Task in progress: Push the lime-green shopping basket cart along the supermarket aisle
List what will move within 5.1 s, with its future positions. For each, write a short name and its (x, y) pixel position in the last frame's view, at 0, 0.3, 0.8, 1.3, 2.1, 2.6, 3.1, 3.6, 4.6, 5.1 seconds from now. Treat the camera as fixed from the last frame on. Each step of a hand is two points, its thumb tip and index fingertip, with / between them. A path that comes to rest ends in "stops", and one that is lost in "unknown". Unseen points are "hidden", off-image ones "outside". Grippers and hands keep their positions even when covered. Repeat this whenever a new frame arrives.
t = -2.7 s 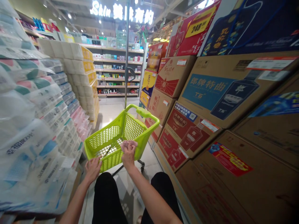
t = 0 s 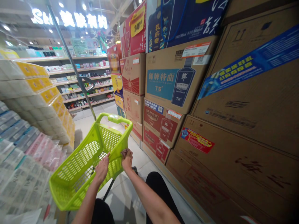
lime-green shopping cart: (93, 159) (94, 155) (93, 158) (93, 157) (95, 155) (94, 158) (94, 155) (96, 151) (98, 152) (102, 149)
pink cleaning cloth: (125, 153) (123, 150) (123, 148) (122, 148) (118, 154) (117, 158) (119, 158) (115, 153) (113, 156) (113, 161)
left hand: (107, 157)/(108, 152) (108, 155)/(110, 151) (108, 157)/(110, 152) (109, 158)/(110, 153) (105, 164)/(106, 157) (104, 167)/(105, 159) (97, 175)/(97, 167) (103, 169)/(104, 164) (104, 168)/(108, 164) (102, 173)/(108, 171)
right hand: (125, 153)/(126, 147) (124, 152)/(124, 146) (125, 152)/(123, 146) (124, 153)/(122, 147) (120, 157)/(118, 151) (118, 157)/(116, 152) (120, 160)/(118, 154) (116, 161)/(116, 153) (115, 162)/(115, 155) (115, 164)/(115, 158)

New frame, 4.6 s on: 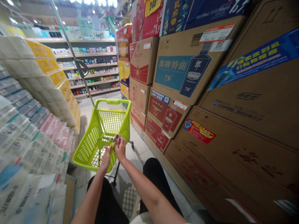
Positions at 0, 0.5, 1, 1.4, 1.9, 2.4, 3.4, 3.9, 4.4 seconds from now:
pink cleaning cloth: (117, 139) (117, 143) (119, 144) (116, 144) (114, 153) (107, 161) (126, 127) (123, 134) (126, 127)
left hand: (108, 147)/(112, 145) (106, 151)/(111, 151) unknown
right hand: (118, 144)/(119, 139) (118, 146)/(118, 141) (118, 145)/(119, 140) (117, 150)/(116, 144) (114, 154)/(114, 149) (111, 165)/(107, 162) (128, 131)/(124, 125) (127, 134)/(123, 130) (129, 128)/(126, 126)

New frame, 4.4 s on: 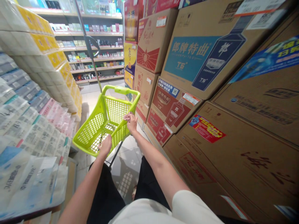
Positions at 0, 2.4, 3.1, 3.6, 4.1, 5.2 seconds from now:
lime-green shopping cart: (107, 121) (111, 121) (110, 119) (111, 119) (112, 118) (113, 119)
pink cleaning cloth: (127, 118) (111, 144) (103, 155) (114, 142) (124, 142) (121, 135)
left hand: (109, 136)/(112, 137) (94, 143)/(104, 141) (96, 148)/(99, 144) (104, 147)/(106, 143) (108, 147)/(111, 142) (107, 149)/(105, 147)
right hand: (130, 120)/(127, 117) (115, 142)/(112, 141) (106, 154)/(102, 152) (115, 146)/(117, 139) (122, 141)/(124, 137) (121, 141)/(117, 139)

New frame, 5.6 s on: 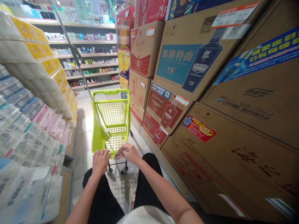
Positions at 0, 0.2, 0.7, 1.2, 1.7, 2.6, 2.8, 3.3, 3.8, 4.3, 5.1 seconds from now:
pink cleaning cloth: (120, 152) (125, 144) (122, 146) (117, 150) (117, 150) (132, 141) (125, 145) (139, 140) (145, 143) (136, 143) (132, 147)
left hand: (111, 154)/(110, 152) (111, 155)/(111, 152) (106, 153)/(106, 152) (107, 153)/(106, 144) (100, 155)/(102, 146) (102, 153)/(104, 145) (105, 152)/(106, 144) (117, 151)/(117, 145) (121, 152)/(119, 148) (119, 151)/(117, 148) (122, 147)/(124, 144)
right hand: (125, 148)/(121, 150) (129, 143)/(125, 144) (125, 151)/(119, 146) (119, 157)/(116, 147) (120, 156)/(115, 147) (135, 148)/(129, 139) (125, 153)/(119, 145) (138, 142)/(140, 139) (149, 138)/(148, 136) (137, 145)/(138, 138) (133, 150)/(132, 141)

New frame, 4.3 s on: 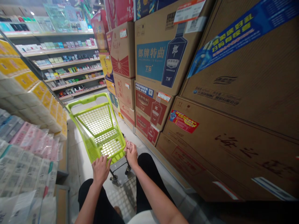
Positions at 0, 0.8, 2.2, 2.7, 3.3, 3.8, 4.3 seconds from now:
lime-green shopping cart: (97, 129) (96, 129) (96, 126) (97, 127) (94, 127) (90, 130) (81, 134)
pink cleaning cloth: (128, 147) (125, 152) (124, 150) (125, 154) (128, 146) (127, 150) (125, 145)
left hand: (111, 159)/(109, 156) (113, 154)/(116, 151) (112, 153)/(112, 154) (112, 157)/(110, 158) (117, 156)/(114, 159) (119, 154)/(116, 158) (117, 158)/(117, 161)
right hand: (129, 149)/(129, 142) (126, 155)/(124, 146) (122, 158)/(124, 146) (124, 156)/(126, 149) (127, 153)/(129, 143) (127, 153)/(128, 144) (126, 153)/(127, 142)

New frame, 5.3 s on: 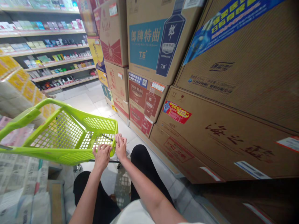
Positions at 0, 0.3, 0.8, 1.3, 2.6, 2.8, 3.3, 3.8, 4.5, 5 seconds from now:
lime-green shopping cart: (66, 134) (67, 135) (67, 139) (68, 138) (68, 140) (68, 141) (66, 141) (68, 143) (70, 145) (70, 145)
pink cleaning cloth: (118, 138) (118, 138) (120, 145) (119, 139) (119, 145) (118, 146) (116, 143) (120, 143) (123, 138) (115, 141)
left hand: (111, 149)/(112, 148) (107, 150)/(109, 148) (107, 147)/(106, 143) (106, 145)/(105, 143) (105, 144)/(105, 143) (108, 142)/(106, 142) (100, 146)/(101, 143) (102, 144)/(103, 143) (107, 144)/(107, 142) (97, 149)/(100, 145)
right hand: (119, 147)/(119, 136) (119, 147)/(120, 137) (121, 146)/(120, 137) (121, 147)/(121, 138) (118, 150)/(116, 143) (118, 149)/(117, 143) (117, 146)/(115, 138) (119, 149)/(120, 139) (121, 144)/(123, 136) (117, 145)/(114, 136)

